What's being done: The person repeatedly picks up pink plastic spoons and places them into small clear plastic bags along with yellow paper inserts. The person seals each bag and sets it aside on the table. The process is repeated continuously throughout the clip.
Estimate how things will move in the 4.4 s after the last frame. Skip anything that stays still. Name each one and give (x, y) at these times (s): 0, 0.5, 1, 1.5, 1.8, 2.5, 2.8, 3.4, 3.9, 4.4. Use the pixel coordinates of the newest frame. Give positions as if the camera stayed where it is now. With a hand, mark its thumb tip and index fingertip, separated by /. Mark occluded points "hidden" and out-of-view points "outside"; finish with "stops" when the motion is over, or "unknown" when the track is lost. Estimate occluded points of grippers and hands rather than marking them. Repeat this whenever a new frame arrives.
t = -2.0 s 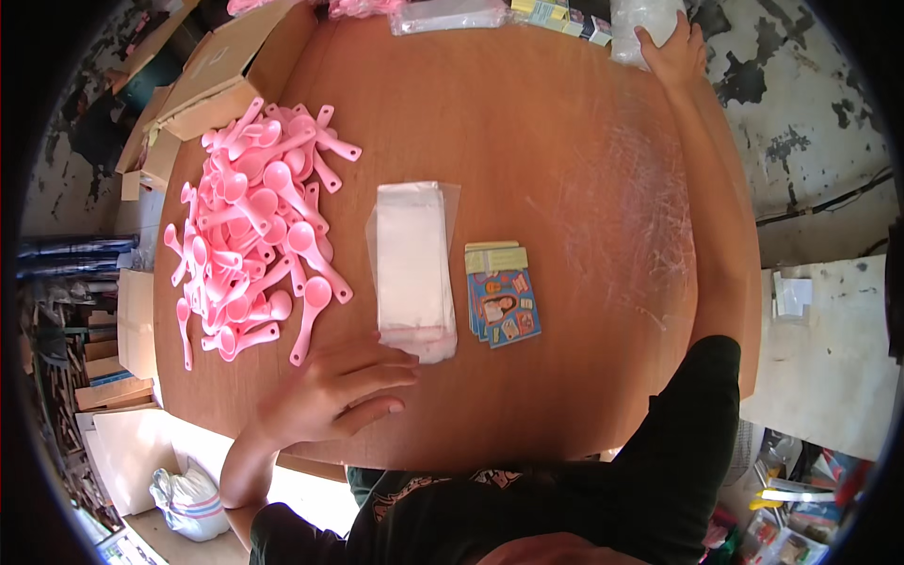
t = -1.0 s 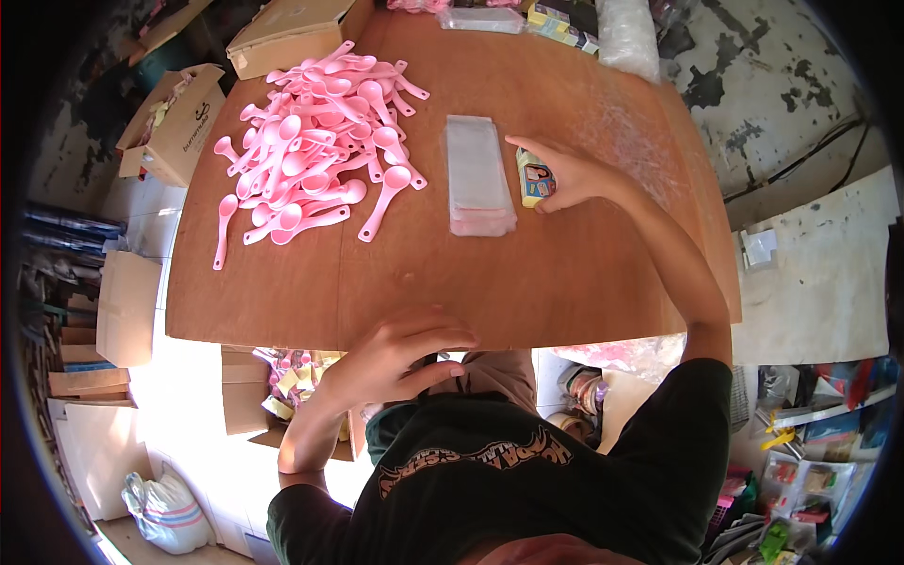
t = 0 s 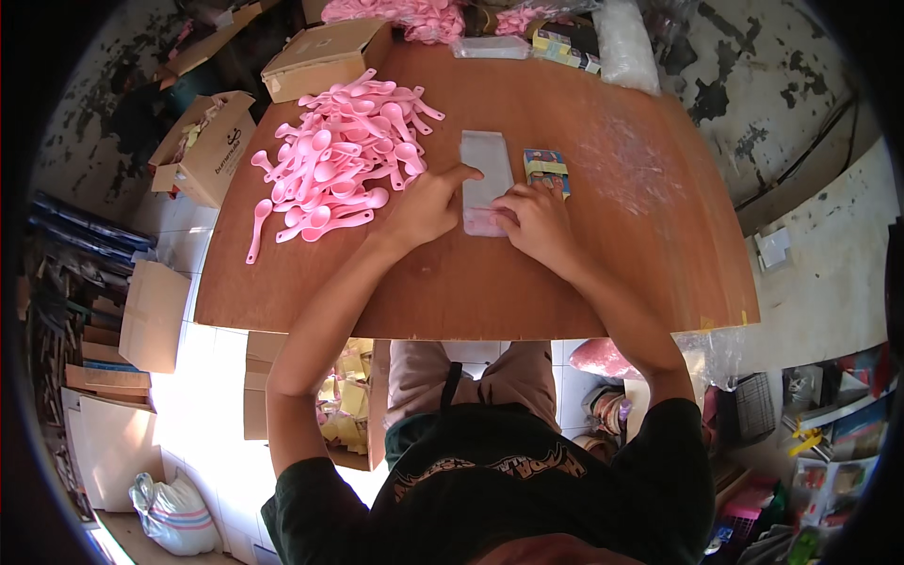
clear plastic bag: (486, 179) (484, 173) (475, 178) (465, 186) (476, 225) (473, 228) (474, 220) (469, 241) (471, 239) (459, 233)
yellow-backed paper insert: (547, 171) (547, 171) (544, 172) (556, 182) (535, 179) (492, 203) (484, 212) (465, 237) (460, 243) (449, 231)
pink plastic spoon: (424, 107) (424, 107) (424, 107) (424, 107) (424, 107) (424, 107) (424, 107) (424, 107) (419, 104) (517, 117)
left hand: (450, 202)/(478, 179) (474, 203)/(492, 188) (472, 185)/(473, 164) (467, 172)/(458, 148) (486, 221)/(492, 195) (501, 202)/(507, 181) (521, 201)/(524, 181) (497, 230)/(493, 210) (488, 233)/(486, 221) (478, 218)/(475, 211)
right hand: (503, 213)/(502, 211) (503, 203)/(502, 197) (557, 199)/(554, 185) (583, 168)/(586, 161) (573, 169)/(574, 164) (529, 193)/(525, 184) (526, 198)/(518, 185) (513, 213)/(500, 206) (430, 114)/(431, 107) (542, 114)/(533, 116)

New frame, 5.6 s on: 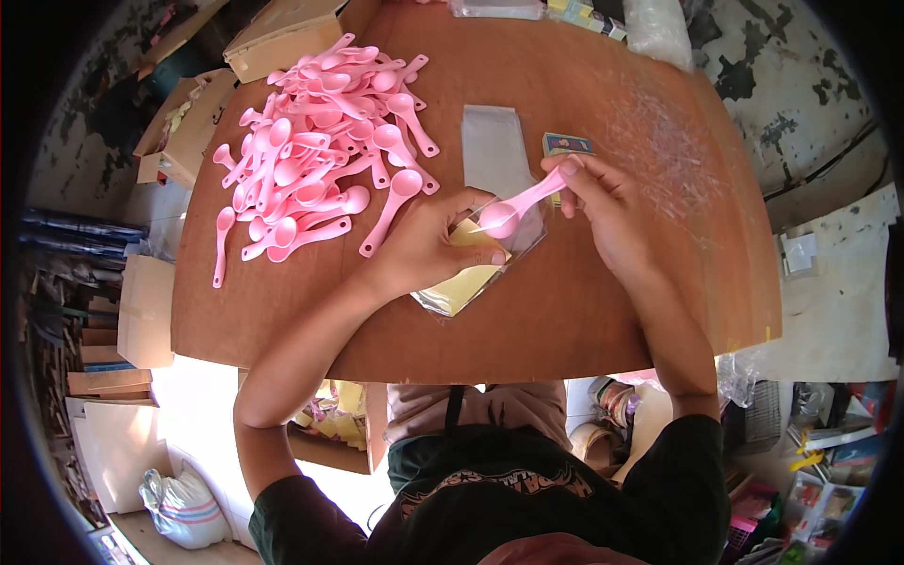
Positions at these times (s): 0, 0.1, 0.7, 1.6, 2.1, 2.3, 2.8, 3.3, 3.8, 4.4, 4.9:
clear plastic bag: (473, 264) (476, 263) (465, 280) (476, 284) (485, 245) (481, 248) (535, 94) (509, 228) (496, 232) (492, 255) (487, 255)
yellow-backed paper insert: (462, 271) (464, 269) (453, 300) (458, 308) (472, 273) (471, 273) (518, 121) (499, 257) (495, 264) (492, 262) (485, 260)
pink plastic spoon: (525, 201) (536, 192) (488, 255) (500, 270) (490, 219) (483, 220) (529, 116) (506, 241) (503, 243) (495, 235) (491, 234)
left hand: (495, 258)/(498, 213) (499, 255)/(502, 207) (503, 256)/(498, 201) (498, 275)/(515, 216) (493, 222)/(487, 171) (491, 225)/(477, 163) (493, 220)/(439, 129) (515, 255)/(515, 223) (482, 209)/(490, 199) (465, 200)/(477, 190) (449, 205)/(470, 203)
right hand: (566, 162)/(543, 168) (581, 155)/(557, 158) (520, 205)/(527, 198) (571, 174)/(564, 176) (693, 135)/(690, 127) (539, 176)/(530, 174) (553, 80)/(546, 71) (551, 148)/(536, 118) (514, 207)/(503, 199) (531, 202)/(515, 196) (531, 215)/(514, 211)

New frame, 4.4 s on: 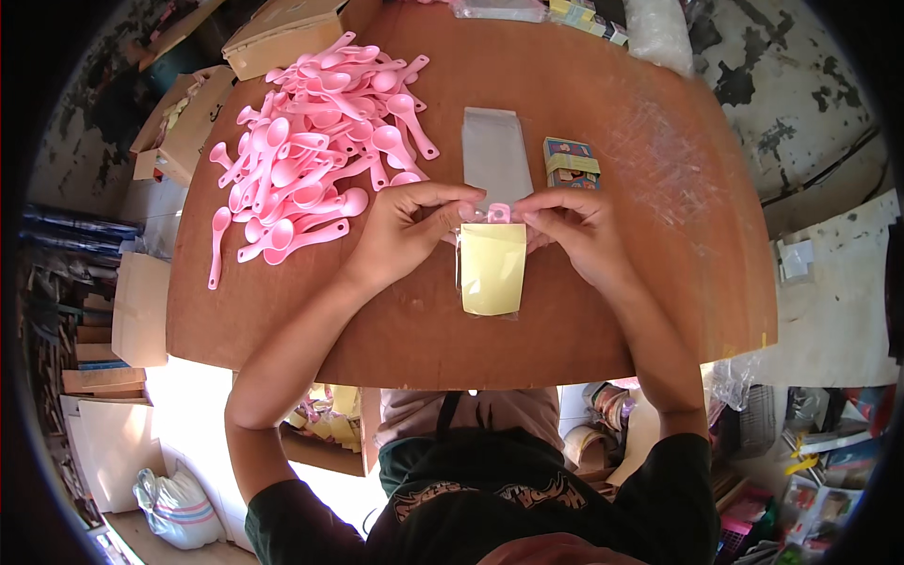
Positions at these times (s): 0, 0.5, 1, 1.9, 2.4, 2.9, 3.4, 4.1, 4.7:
clear plastic bag: (492, 261) (486, 261) (485, 248) (513, 208) (489, 164) (399, 459) hidden hidden hidden
yellow-backed paper insert: (492, 268) (485, 267) (485, 252) (513, 211) (488, 168) (390, 460) hidden hidden hidden
pink plastic spoon: (496, 243) (493, 242) (491, 225) (522, 185) (493, 141) (413, 463) hidden hidden hidden
left hand: (465, 207)/(477, 197) (449, 211)/(470, 209) (467, 237)/(469, 190) (492, 238)/(496, 217) (477, 204)/(480, 177) (354, 456)/(372, 438) (361, 431)/(365, 411) (447, 200)/(472, 175) (461, 222)/(481, 210)
right hand: (531, 209)/(515, 203) (530, 222)/(514, 218) (509, 239)/(510, 203) (546, 196)/(555, 158) (518, 219)/(529, 180) (532, 207)/(532, 185) (508, 220)/(511, 209) (518, 212)/(518, 207) (538, 215)/(517, 195)

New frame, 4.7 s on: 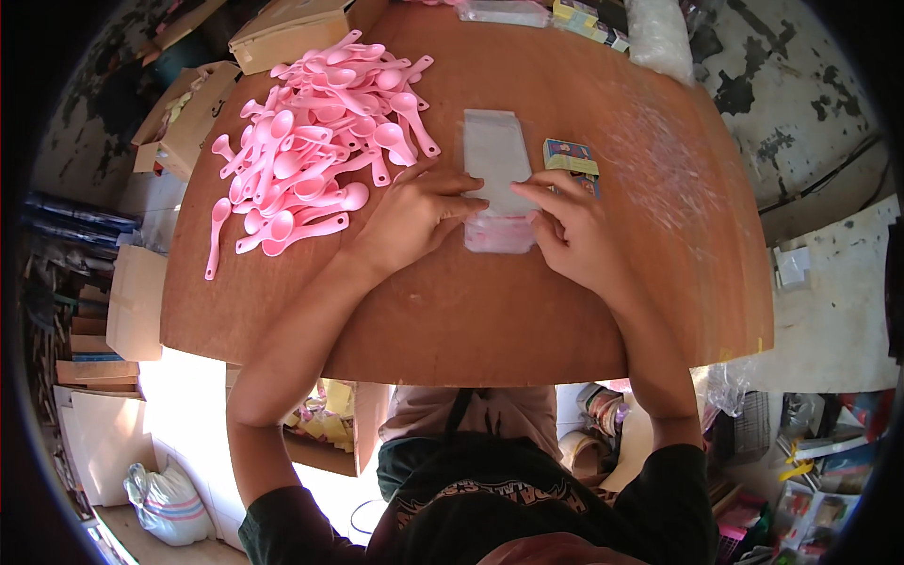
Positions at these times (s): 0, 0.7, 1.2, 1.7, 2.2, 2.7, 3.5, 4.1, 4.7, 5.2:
clear plastic bag: (496, 179) (488, 177) (484, 173) (485, 232) (482, 219) (478, 240) (482, 230) (469, 252) (470, 286) (464, 257)
yellow-backed paper insert: (571, 164) (571, 172) (578, 183) (540, 199) (533, 198) (516, 213) (482, 233) (451, 269) (454, 292) (447, 270)
pink plastic spoon: (400, 148) (400, 148) (400, 148) (400, 148) (400, 148) (400, 148) (400, 148) (400, 148) (406, 152) (539, 140)
left hand: (462, 219)/(482, 208) (462, 217)/(473, 206) (464, 188)/(470, 180) (493, 240)/(497, 233) (493, 220)/(498, 163) (495, 230)/(499, 171) (527, 207)/(530, 172) (496, 251)/(494, 215) (495, 290)/(509, 261) (491, 255)/(499, 228)
right hand: (538, 214)/(518, 193) (582, 202)/(576, 186) (609, 183)/(610, 172) (592, 179)/(589, 173) (577, 183)/(573, 179) (557, 192)/(552, 189) (543, 223)/(526, 201) (540, 183)/(531, 171) (407, 166)/(424, 155) (540, 130)/(541, 132)

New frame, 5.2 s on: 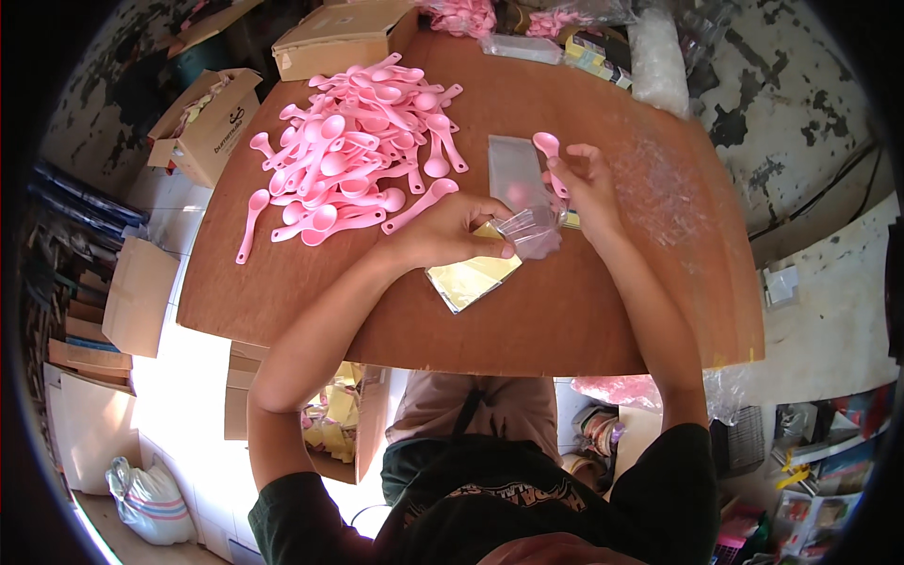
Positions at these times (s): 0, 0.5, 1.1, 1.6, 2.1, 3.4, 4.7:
clear plastic bag: (489, 258) (470, 240) (484, 251) (487, 261) (491, 265) (570, 190) (496, 299)
yellow-backed paper insert: (472, 270) (459, 251) (470, 261) (472, 273) (476, 276) (560, 200) (474, 318)
pink plastic spoon: (554, 164) (593, 199) (573, 198) (544, 208) (543, 212) (571, 196) (507, 291)
left hand: (512, 257)/(518, 236) (492, 229)/(487, 218) (507, 249)/(504, 232) (516, 254)/(516, 227) (519, 253)/(520, 220) (521, 222)/(512, 169) (512, 244)/(533, 234)
right hand: (555, 155)/(554, 158) (591, 198)/(582, 179) (586, 192)/(575, 189) (559, 203)/(568, 184) (578, 199)/(582, 182) (586, 156)/(590, 111) (551, 233)/(551, 226)

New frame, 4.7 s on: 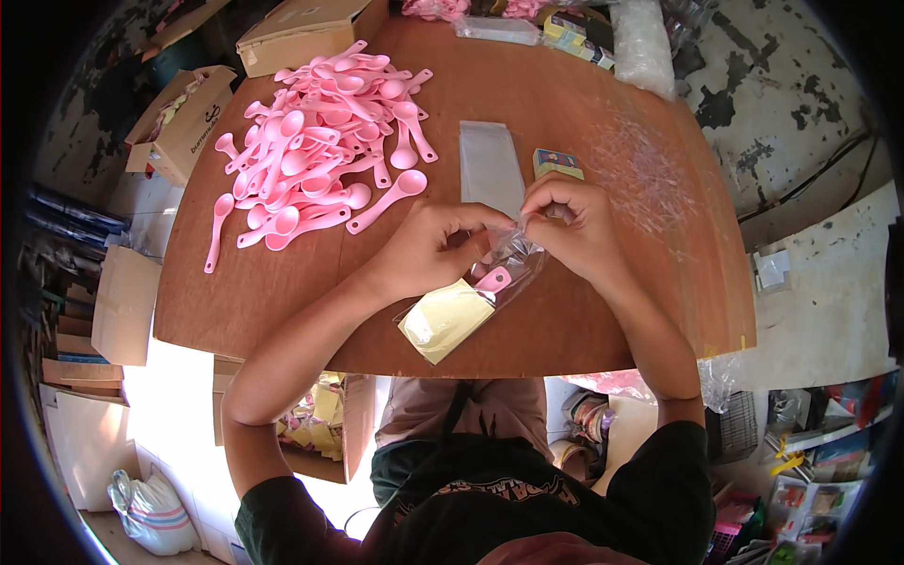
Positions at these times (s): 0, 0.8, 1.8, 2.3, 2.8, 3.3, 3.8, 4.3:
clear plastic bag: (469, 299) (489, 257) (497, 226) (499, 228) (498, 246) (498, 252) stops
yellow-backed paper insert: (446, 321) (483, 285) (485, 252) (493, 258) stops
pink plastic spoon: (477, 294) (498, 256) (501, 228) (506, 234) stops
left hand: (484, 239)/(507, 228) (473, 202)/(482, 192) (498, 234)/(497, 204) (477, 203)/(482, 197) (475, 203)/(483, 193) (465, 206)/(481, 202) (461, 206)/(477, 206) (471, 219)/(475, 208)
right hand: (526, 225)/(526, 218) (617, 162)/(616, 152) (528, 184)/(524, 173) (525, 210)/(513, 205) (534, 209)/(521, 198) (536, 215)/(520, 212) (536, 224)/(516, 219) (517, 244)/(514, 216)

